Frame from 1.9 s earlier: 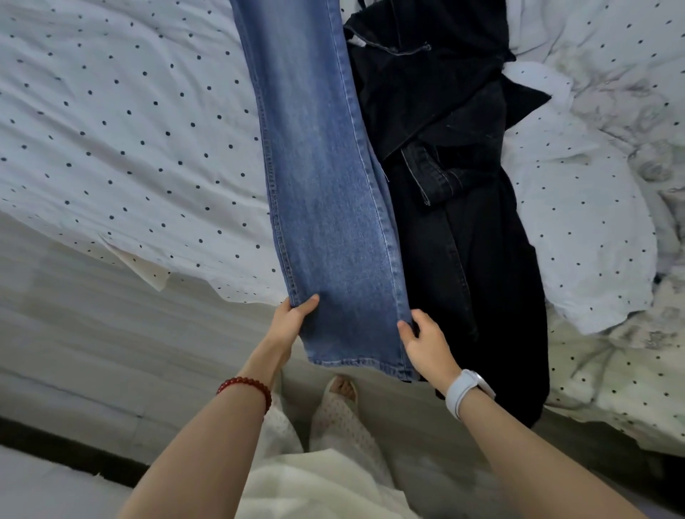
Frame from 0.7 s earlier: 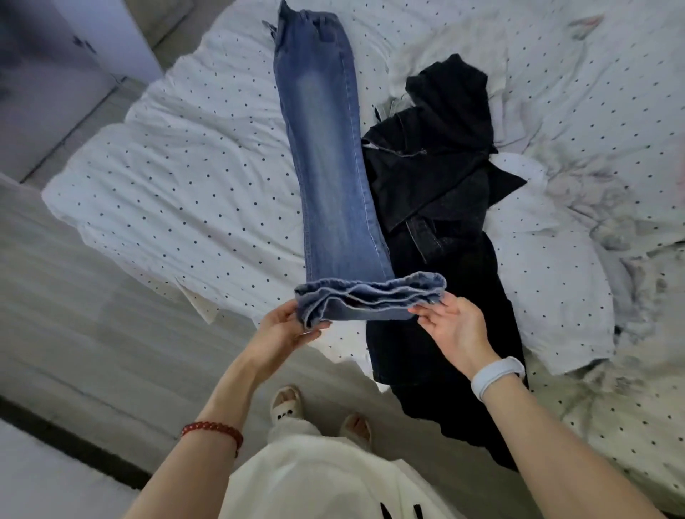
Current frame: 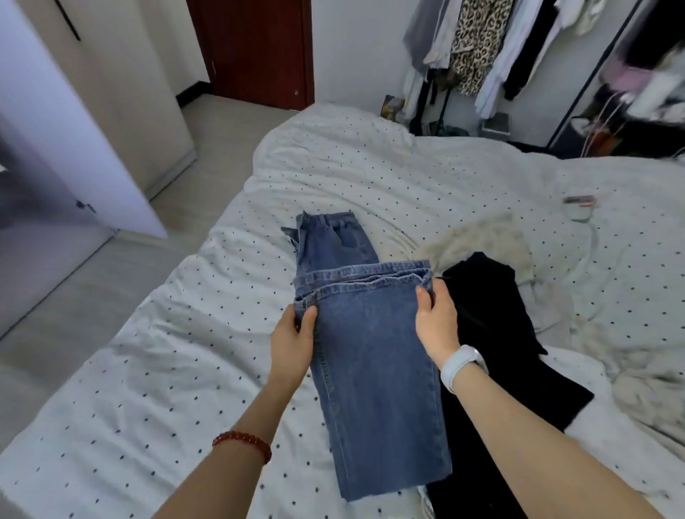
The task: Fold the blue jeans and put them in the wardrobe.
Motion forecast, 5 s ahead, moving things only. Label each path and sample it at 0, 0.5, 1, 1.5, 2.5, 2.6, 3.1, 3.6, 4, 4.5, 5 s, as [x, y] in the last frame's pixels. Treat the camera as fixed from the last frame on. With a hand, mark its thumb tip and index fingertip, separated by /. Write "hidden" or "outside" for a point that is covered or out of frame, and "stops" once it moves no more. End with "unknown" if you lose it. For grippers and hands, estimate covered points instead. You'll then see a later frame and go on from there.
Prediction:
blue jeans: [369, 353] [343, 268] [344, 278] [348, 295] [344, 297] [346, 298] [330, 306] [327, 316] [326, 318] [329, 310] [324, 356]
left hand: [310, 305]/[310, 324] [287, 202]/[289, 217] [292, 211]/[289, 227] [337, 258]/[328, 243] [349, 380]/[320, 369] [342, 372]/[320, 361] [296, 384]/[299, 399] [303, 413]/[302, 419] [298, 407]/[298, 383] [292, 410]/[304, 370] [291, 462]/[293, 432]
right hand: [421, 286]/[416, 285] [366, 192]/[362, 196] [360, 210]/[359, 198] [346, 247]/[343, 237] [399, 401]/[408, 366] [395, 398]/[406, 356] [366, 397]/[376, 358] [366, 426]/[368, 411] [368, 441]/[389, 392] [383, 387]/[371, 369] [377, 450]/[364, 429]

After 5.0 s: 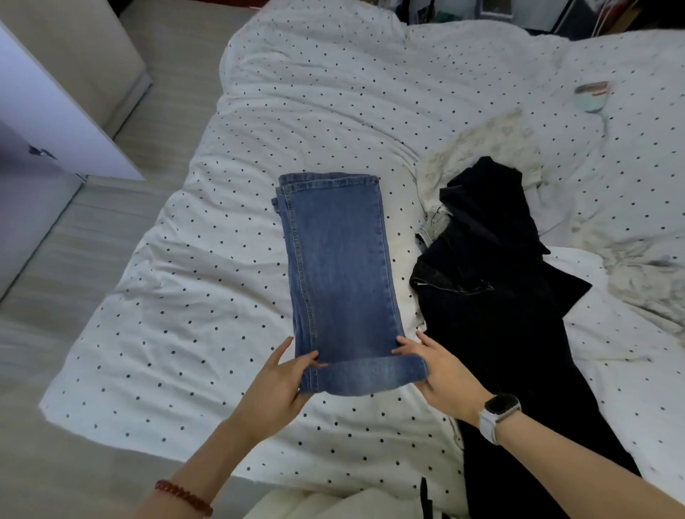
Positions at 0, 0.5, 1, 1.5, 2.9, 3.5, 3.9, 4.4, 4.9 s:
blue jeans: [340, 284] [347, 241] [335, 236] [330, 234] [38, 244] hidden outside hidden hidden
left hand: [323, 381]/[320, 356] [333, 269]/[325, 259] [303, 211]/[304, 217] [298, 234]/[288, 253] outside unknown
right hand: [402, 362]/[387, 345] [400, 232]/[399, 240] [368, 240]/[375, 233] [364, 218]/[370, 210] [104, 190]/[77, 134] outside outside unknown

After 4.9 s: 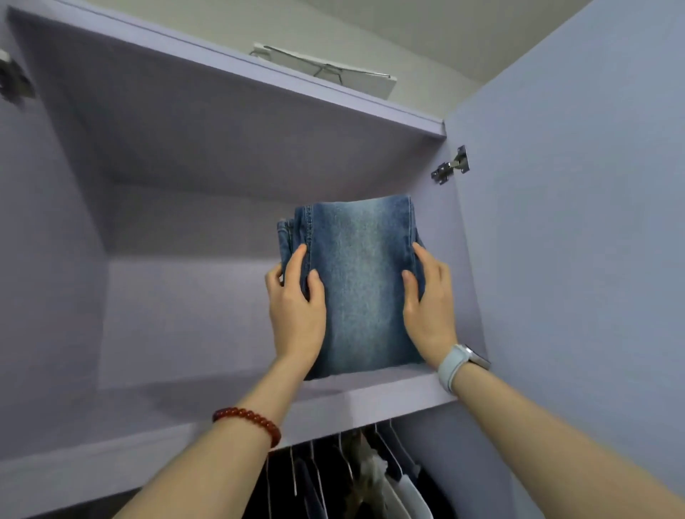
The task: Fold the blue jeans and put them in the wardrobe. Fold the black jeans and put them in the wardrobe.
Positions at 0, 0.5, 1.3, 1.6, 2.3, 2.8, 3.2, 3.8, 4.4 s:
blue jeans: [358, 287] [355, 341] [350, 338] [352, 337] [400, 341] hidden hidden hidden hidden
left hand: [314, 269]/[303, 241] [332, 321]/[322, 314] [355, 358]/[356, 338] [356, 350]/[356, 337] [330, 400]/[316, 373] unknown
right hand: [405, 271]/[413, 241] [371, 320]/[369, 308] [372, 352]/[363, 335] [373, 349]/[366, 335] [371, 389]/[356, 380] unknown

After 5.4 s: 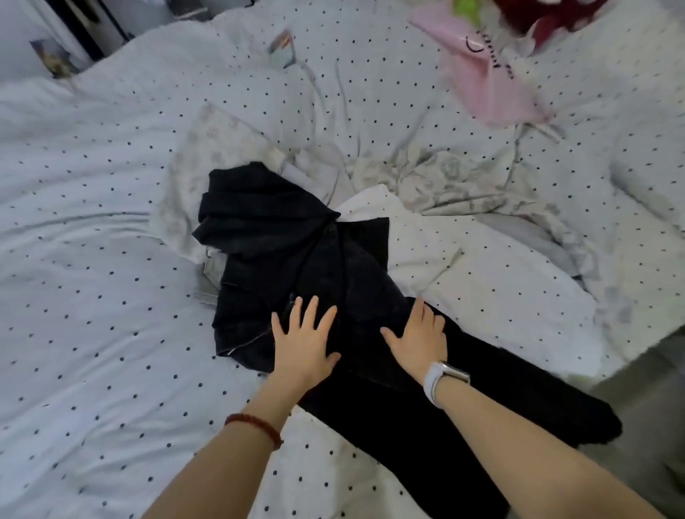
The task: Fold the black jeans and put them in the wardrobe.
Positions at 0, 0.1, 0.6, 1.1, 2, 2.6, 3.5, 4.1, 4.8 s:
black jeans: [300, 273] [299, 277] [302, 298] [342, 371] outside outside hidden hidden hidden
left hand: [339, 348]/[332, 299] [335, 353]/[324, 300] [371, 358]/[340, 251] [205, 350]/[221, 285] unknown
right hand: [386, 324]/[420, 297] [382, 315]/[401, 304] [363, 322]/[345, 322] [472, 427]/[588, 181] unknown

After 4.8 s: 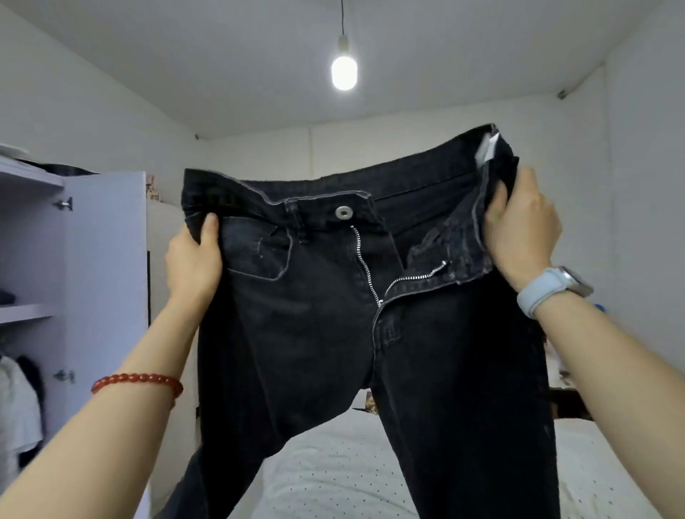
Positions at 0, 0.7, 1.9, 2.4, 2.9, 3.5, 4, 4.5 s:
black jeans: [369, 348] [355, 414] outside outside outside outside outside outside
left hand: [208, 210]/[215, 224] [229, 283]/[235, 292] outside outside outside outside outside outside
right hand: [504, 177]/[512, 183] [450, 254]/[458, 259] outside/[400, 515] outside outside outside outside outside

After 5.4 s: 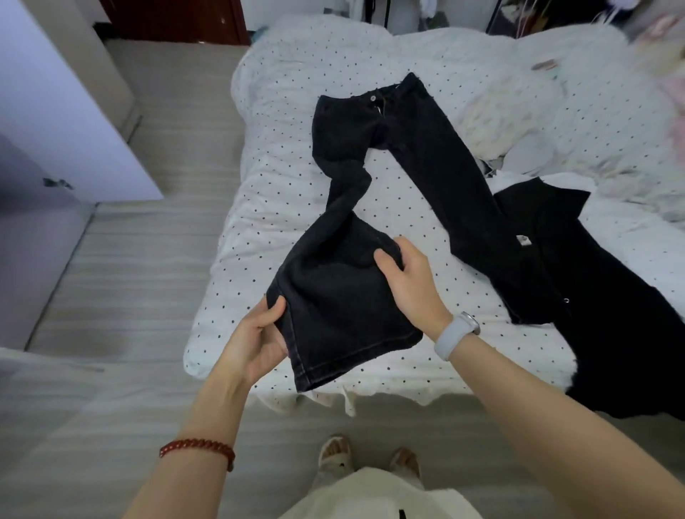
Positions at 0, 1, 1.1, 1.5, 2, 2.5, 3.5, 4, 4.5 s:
black jeans: [380, 144] [411, 174] [412, 176] [427, 160] [435, 148] [471, 144] [421, 223] [390, 229] [379, 237]
left hand: [290, 300]/[305, 280] [354, 443]/[348, 428] [360, 444]/[335, 412] [446, 368]/[432, 354] [501, 298]/[489, 293] [533, 267]/[498, 271] [455, 326]/[454, 335] [373, 355]/[369, 369] [337, 372]/[339, 376]
right hand: [375, 249]/[378, 263] [461, 436]/[460, 451] [470, 446]/[465, 439] [535, 394]/[528, 385] [546, 308]/[555, 304] [614, 277]/[600, 277] [467, 385]/[448, 359] [379, 402]/[374, 401] [393, 399]/[385, 391]

